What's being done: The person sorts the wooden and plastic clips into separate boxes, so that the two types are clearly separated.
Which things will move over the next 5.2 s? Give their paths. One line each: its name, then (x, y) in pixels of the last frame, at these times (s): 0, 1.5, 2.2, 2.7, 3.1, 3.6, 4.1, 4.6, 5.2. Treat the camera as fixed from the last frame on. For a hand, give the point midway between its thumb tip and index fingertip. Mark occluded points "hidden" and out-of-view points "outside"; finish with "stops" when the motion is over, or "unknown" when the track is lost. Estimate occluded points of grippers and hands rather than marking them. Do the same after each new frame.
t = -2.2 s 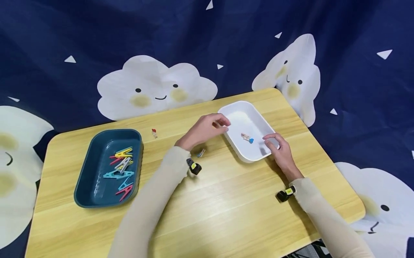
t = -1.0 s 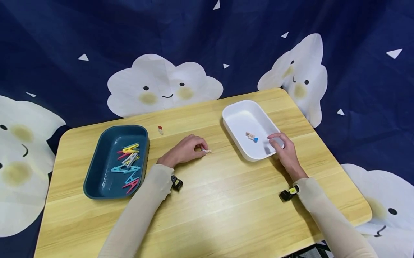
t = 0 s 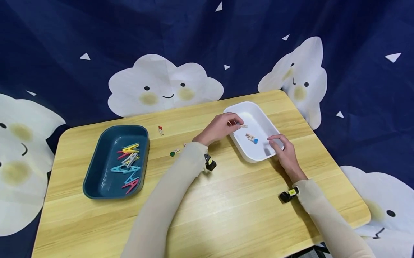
small plain wooden clip: (185, 145) (185, 145) (186, 146) (187, 147) (192, 144) (222, 131) (248, 130) (254, 133) (253, 133)
left hand: (241, 126) (246, 120) (198, 137) (186, 147) (192, 144) (219, 133) (246, 130) (252, 131) (253, 130)

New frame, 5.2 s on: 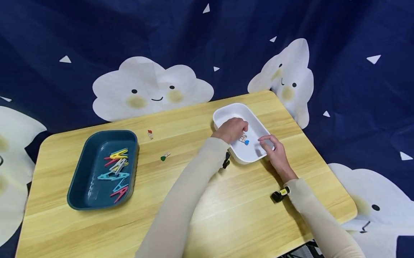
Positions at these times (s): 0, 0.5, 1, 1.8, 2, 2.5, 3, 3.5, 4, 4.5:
wooden clip with green heart: (165, 157) (165, 157) (165, 156) (165, 155) (165, 155) (177, 145) (218, 125) (233, 121) (236, 125) (232, 125)
left hand: (243, 131) (226, 124) (185, 140) (163, 156) (163, 156) (175, 145) (217, 125) (231, 120) (232, 123) (234, 117)

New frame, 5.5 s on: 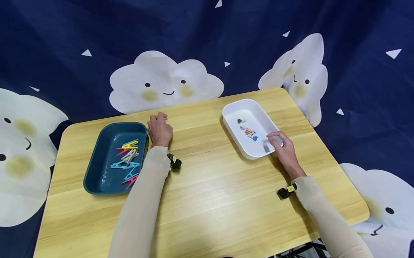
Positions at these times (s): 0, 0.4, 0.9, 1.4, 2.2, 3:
wooden clip with red heart: hidden hidden (187, 130) (212, 122) (250, 135) hidden
left hand: (165, 120) (186, 123) (185, 130) (209, 123) (246, 133) unknown

